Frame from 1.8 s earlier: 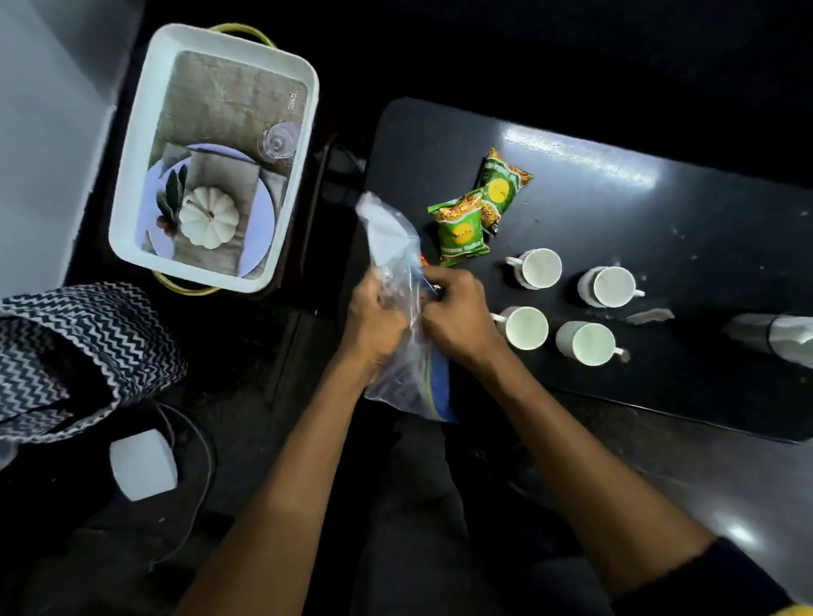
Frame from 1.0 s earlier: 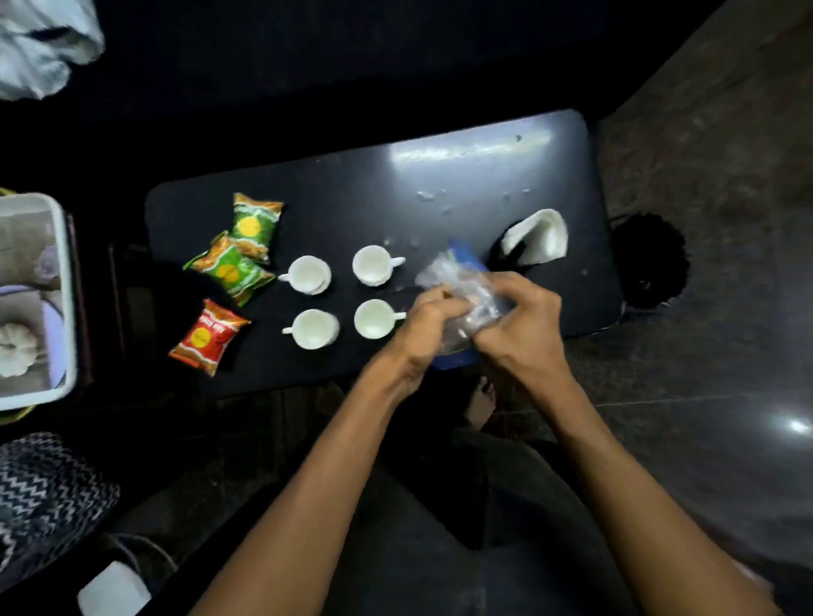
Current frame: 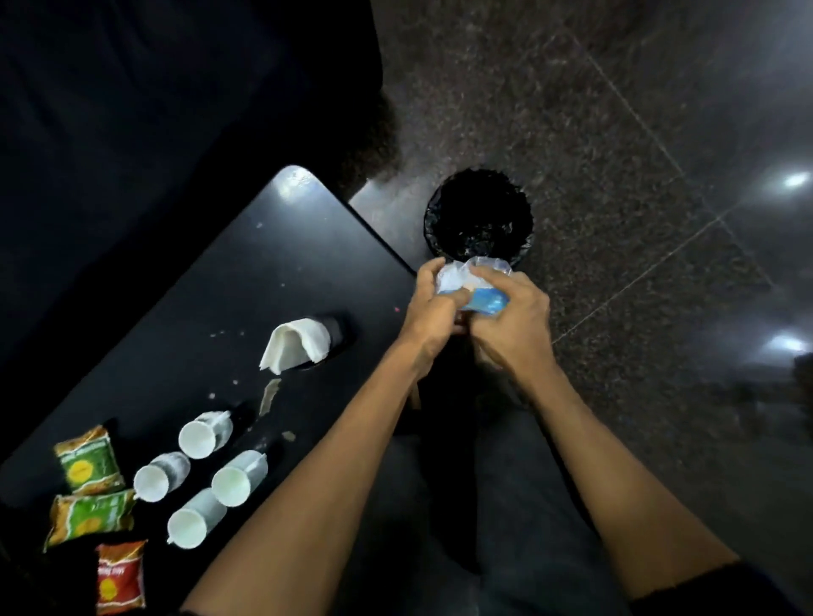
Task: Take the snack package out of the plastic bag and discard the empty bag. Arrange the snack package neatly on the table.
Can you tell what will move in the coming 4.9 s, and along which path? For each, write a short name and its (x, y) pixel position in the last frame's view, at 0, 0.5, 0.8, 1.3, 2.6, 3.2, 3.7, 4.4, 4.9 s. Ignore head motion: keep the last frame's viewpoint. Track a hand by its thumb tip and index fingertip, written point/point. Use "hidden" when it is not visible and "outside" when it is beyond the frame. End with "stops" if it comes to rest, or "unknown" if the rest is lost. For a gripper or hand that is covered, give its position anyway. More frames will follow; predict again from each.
clear plastic zip bag: (474, 285) (507, 210) (476, 225) (476, 202) hidden hidden hidden hidden hidden
light green snack packet: (89, 518) (89, 518) (89, 518) (89, 518) (89, 518) (89, 518) (72, 537) (26, 526) (34, 533)
red snack packet: (121, 578) (121, 578) (121, 578) (121, 578) (121, 578) (83, 582) outside stops
left hand: (473, 290)/(455, 264) (500, 229)/(498, 221) (480, 246)/(482, 247) (463, 238)/(462, 236) (77, 601)/(72, 567) (88, 580)/(72, 563) (75, 560)/(72, 538) (30, 538)/(30, 531) (50, 536)/(41, 541)
right hand: (471, 312)/(474, 270) (511, 220)/(515, 216) (472, 243)/(489, 217) (467, 234)/(466, 237) (52, 576)/(61, 556) (48, 541)/(12, 520) (42, 533)/(38, 526) (8, 477)/(17, 474) (59, 514)/(94, 463)

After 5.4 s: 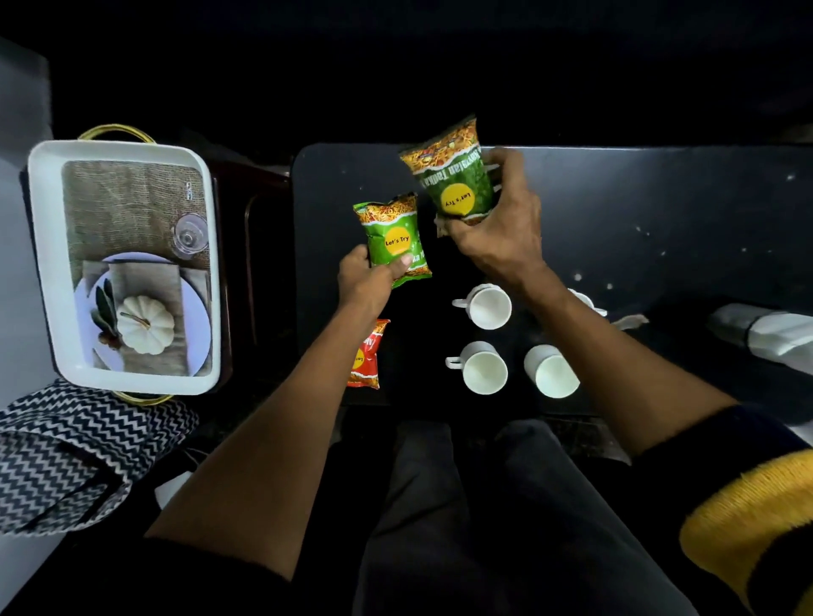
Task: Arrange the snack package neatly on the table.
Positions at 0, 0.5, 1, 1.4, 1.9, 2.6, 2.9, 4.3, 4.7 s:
light green snack packet: (394, 239) (427, 245) (451, 233) (457, 224) (459, 219) (449, 222) stops
dark green snack packet: (451, 178) (530, 238) (533, 224) (539, 224) (564, 222) (584, 228) (728, 239) stops
red snack packet: (367, 356) (367, 356) (367, 356) (367, 356) (367, 356) (367, 356) (367, 356) (504, 253) (572, 248)
left hand: (411, 260)/(394, 250) (439, 268)/(423, 256) (460, 254)/(443, 241) (464, 241)/(437, 227) (468, 235)/(441, 226) (458, 241)/(425, 225) (413, 264)/(374, 244) (481, 266)/(468, 240) (529, 265)/(519, 233)
right hand: (439, 217)/(483, 170) (548, 239)/(530, 211) (526, 229)/(541, 183) (524, 258)/(533, 195) (532, 257)/(551, 200) (542, 265)/(562, 192) (520, 278)/(533, 215) (506, 261)/(535, 191) (548, 278)/(607, 186)

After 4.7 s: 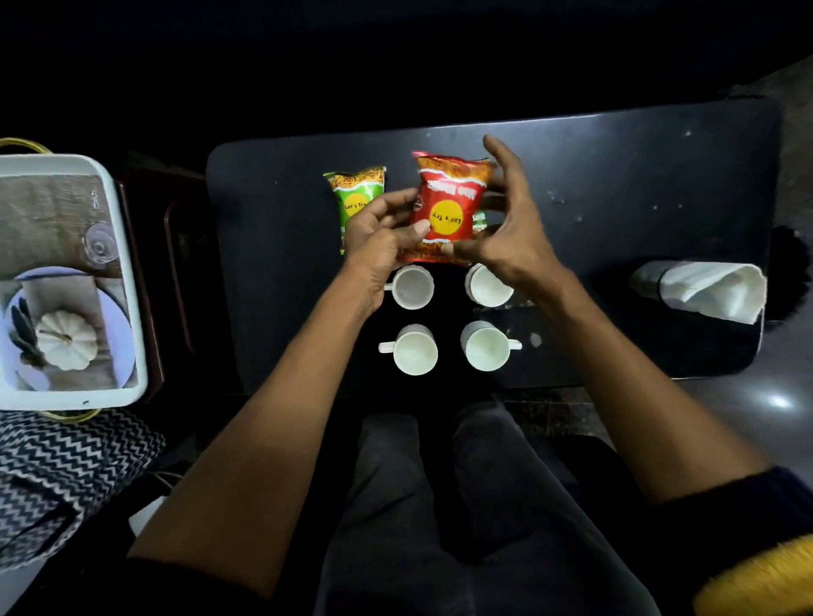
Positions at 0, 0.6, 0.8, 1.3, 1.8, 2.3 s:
red snack packet: (448, 210) (537, 187) (534, 201) (576, 191) (563, 188) (579, 184)
left hand: (426, 235)/(417, 205) (501, 204)/(479, 184) (502, 215)/(483, 187) (437, 214)/(431, 191) (373, 243)/(359, 197) (365, 238)/(339, 184)
right hand: (443, 245)/(488, 149) (509, 198)/(547, 201) (502, 226)/(535, 201) (520, 210)/(561, 187) (517, 207)/(563, 181) (529, 203)/(583, 167)

